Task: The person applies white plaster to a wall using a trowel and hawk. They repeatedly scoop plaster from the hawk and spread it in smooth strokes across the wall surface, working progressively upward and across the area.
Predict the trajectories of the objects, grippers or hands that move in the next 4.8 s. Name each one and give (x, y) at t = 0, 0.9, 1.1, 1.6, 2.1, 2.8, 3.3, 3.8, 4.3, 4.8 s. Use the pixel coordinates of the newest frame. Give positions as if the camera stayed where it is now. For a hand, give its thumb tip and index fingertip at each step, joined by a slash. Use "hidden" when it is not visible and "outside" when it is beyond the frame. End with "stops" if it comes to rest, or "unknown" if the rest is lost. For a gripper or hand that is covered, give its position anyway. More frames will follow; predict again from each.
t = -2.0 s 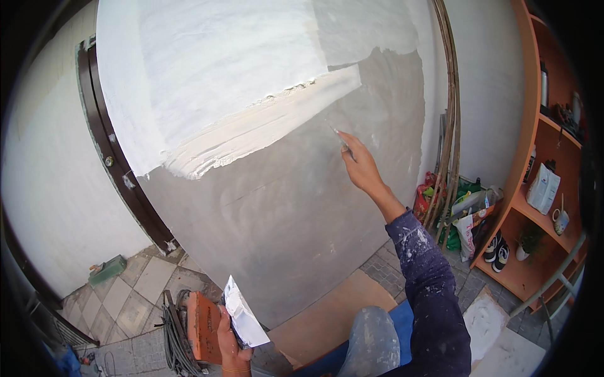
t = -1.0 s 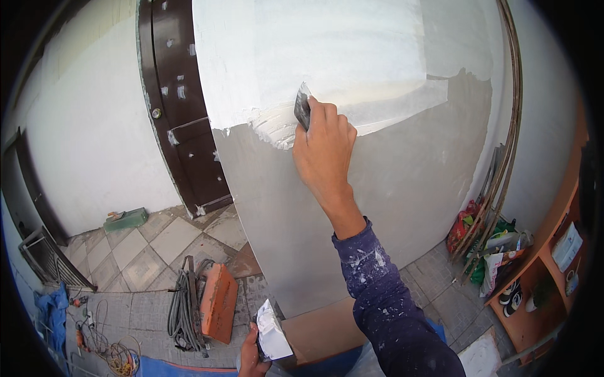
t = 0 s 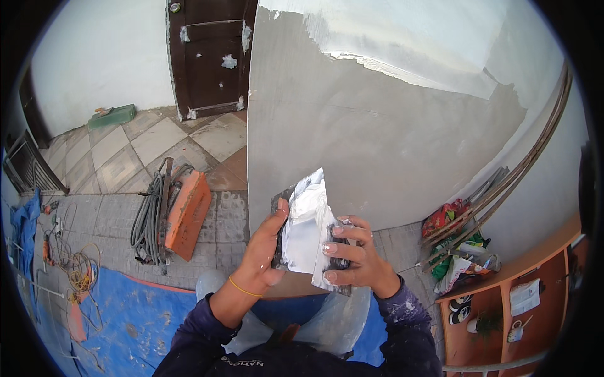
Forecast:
small metal putty scraper: (332, 254) (360, 240) (372, 242) (479, 124) (488, 82) (383, 217) (496, 96) (442, 64) (261, 78) (329, 260)
wide metal plaster blade (hawk): (301, 223) (307, 242) (309, 229) (249, 215) (225, 247) (329, 201) (278, 241) (249, 265) (245, 246) (294, 217)
left hand: (283, 203)/(310, 204) (289, 220)/(307, 222) (289, 212)/(299, 213) (221, 201)/(230, 195) (209, 238)/(213, 230) (317, 185)/(335, 185) (261, 227)/(276, 221) (231, 254)/(244, 258) (221, 235)/(241, 228) (270, 202)/(298, 200)
right hand: (322, 275)/(316, 280) (366, 260)/(347, 237) (387, 261)/(360, 241) (480, 126)/(475, 121) (485, 86)/(490, 80) (377, 231)/(370, 229) (493, 103)/(496, 95) (435, 72)/(446, 61) (252, 104)/(269, 58) (319, 267)/(314, 268)

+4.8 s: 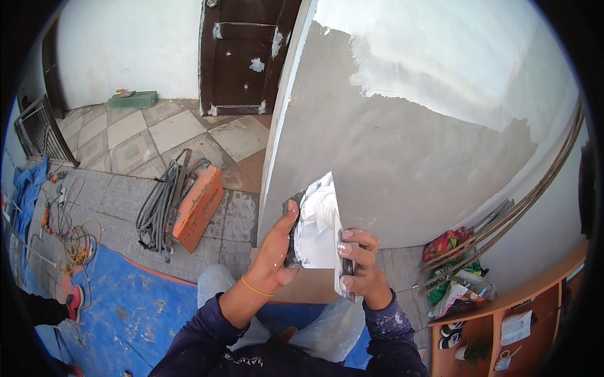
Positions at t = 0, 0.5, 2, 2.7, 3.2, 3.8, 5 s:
small metal putty scraper: (344, 264) (374, 232) (490, 142) (404, 101) (304, 176) (482, 158) (438, 112)
wide metal plaster blade (hawk): (312, 222) (315, 226) (249, 270) (243, 266) (255, 234) (276, 236) (245, 263)
left hand: (292, 204)/(318, 207) (303, 205)/(306, 218) (234, 257)/(243, 258) (225, 251)/(239, 254) (241, 221)/(258, 223) (263, 215)/(283, 212) (235, 254)/(246, 254)
right hand: (333, 271)/(332, 269) (384, 254)/(355, 240) (489, 146)/(492, 141) (387, 104)/(421, 102) (309, 202)/(296, 172) (481, 165)/(484, 154) (432, 124)/(450, 112)

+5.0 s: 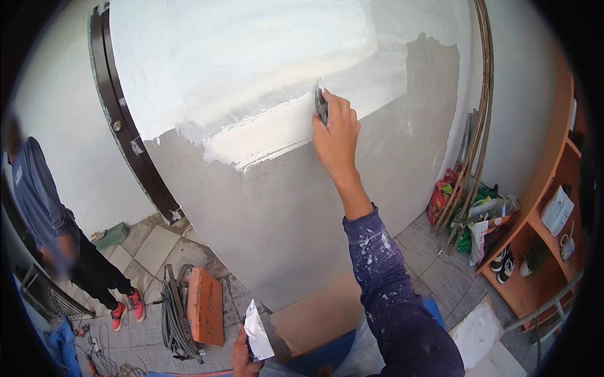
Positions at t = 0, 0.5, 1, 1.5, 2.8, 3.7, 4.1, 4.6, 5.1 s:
small metal putty scraper: (321, 104) (194, 199) (321, 230) (406, 70) (302, 268) (386, 181) (411, 106) (397, 105) (302, 141)
wide metal plaster blade (hawk): (257, 333) (247, 322) (247, 304) (261, 326) (259, 303) (247, 305) (255, 335) (255, 340) (248, 341)
left hand: (243, 329)/(254, 324) (232, 317)/(244, 310) (220, 294)/(242, 280) (243, 322)/(256, 314) (227, 290)/(249, 283) (214, 305)/(221, 299) (230, 333)/(237, 324) (229, 336)/(237, 329) (221, 340)/(232, 338)
right hand: (322, 119)/(333, 94) (210, 224)/(185, 193) (337, 241)/(312, 233) (404, 75)/(406, 68) (325, 276)/(287, 280) (391, 180)/(384, 174) (411, 105)/(410, 102) (394, 110)/(399, 102) (290, 155)/(313, 128)

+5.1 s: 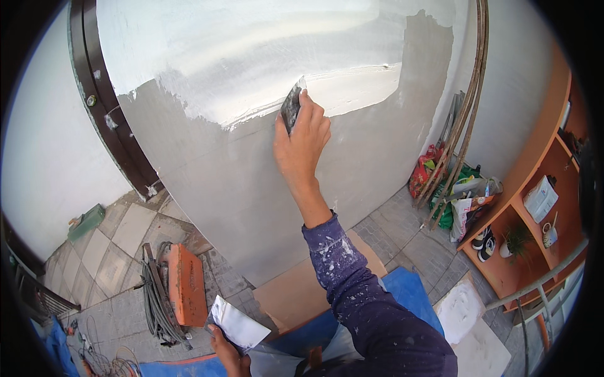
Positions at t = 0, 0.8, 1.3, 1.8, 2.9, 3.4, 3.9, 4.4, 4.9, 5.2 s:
small metal putty scraper: (293, 106) (281, 280) (407, 85) (385, 75) (273, 298) (299, 251) (311, 269) (339, 248) (329, 280) (291, 286)
wide metal plaster blade (hawk): (236, 325) (245, 285) (262, 307) (255, 320) (256, 276) (261, 287) (278, 270) (298, 305) (260, 283) (262, 293)
left hand: (208, 326)/(219, 323) (221, 278)/(247, 267) (242, 301)/(255, 291) (236, 317)/(246, 311) (232, 271)/(256, 260) (231, 278)/(255, 267) (254, 267)/(275, 257) (272, 288)/(292, 287) (231, 287)/(247, 282) (256, 312)/(251, 286)
right hand: (278, 121)/(305, 93) (297, 293)/(269, 304) (405, 92)/(405, 81) (384, 84)/(384, 72) (281, 310)/(257, 322) (316, 259)/(294, 248) (318, 286)/(312, 257) (335, 222)/(326, 233) (328, 271)/(324, 273) (306, 273)/(296, 274)

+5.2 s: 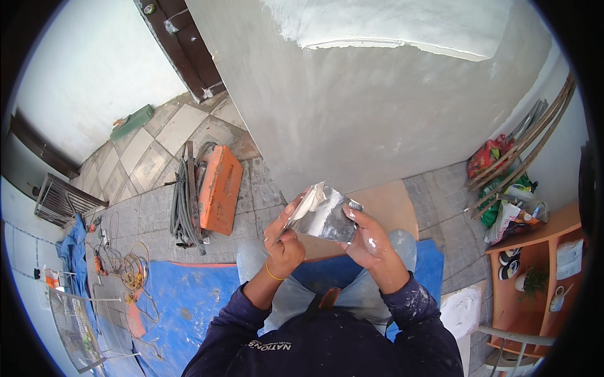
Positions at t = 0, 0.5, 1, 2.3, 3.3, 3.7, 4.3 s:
small metal putty scraper: (329, 215) (352, 202) (345, 232) (486, 74) (319, 60) (270, 186) (480, 85)
wide metal plaster blade (hawk): (297, 213) (297, 213) (320, 222) (274, 245) (259, 246) (266, 233) (285, 225)
left hand: (284, 232)/(288, 203) (291, 225)/(289, 207) (300, 204)/(324, 202) (252, 235)/(258, 233) (237, 240)/(244, 234) (249, 220)/(265, 216) (266, 212)/(282, 205)
right hand: (349, 207)/(339, 204) (373, 198)/(362, 184) (338, 261)/(327, 262) (486, 77)/(485, 72) (302, 79)/(337, 48) (291, 207)/(258, 191) (475, 95)/(477, 83)

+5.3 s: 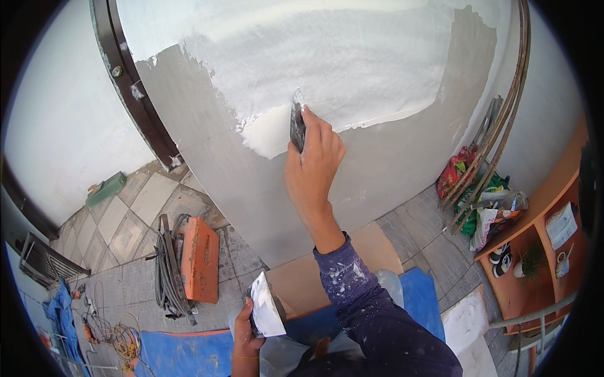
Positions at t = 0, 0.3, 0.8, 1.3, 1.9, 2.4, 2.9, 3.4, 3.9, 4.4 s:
small metal putty scraper: (297, 123) (225, 168) (309, 307) (358, 230) (405, 177) (431, 117) (390, 125) (252, 177) (291, 295) (432, 128)
wide metal plaster blade (hawk): (265, 306) (259, 305) (287, 270) (296, 267) (259, 244) (265, 304) (259, 303) (243, 310) (268, 286) (267, 293)
left hand: (246, 299)/(261, 293) (242, 298)/(255, 291) (266, 265)/(293, 258) (279, 262)/(287, 259) (224, 249)/(228, 241) (242, 299)/(248, 298) (235, 299)/(242, 298) (221, 308)/(228, 304) (251, 284)/(269, 277) (248, 283)/(263, 273)
right hand: (297, 140)/(308, 109) (230, 193)/(228, 150) (319, 312)/(295, 331) (380, 247)/(337, 240) (409, 178)/(403, 171) (432, 120)/(431, 116) (380, 135)/(392, 122) (238, 197)/(259, 165) (300, 307)/(275, 314) (429, 135)/(430, 126)

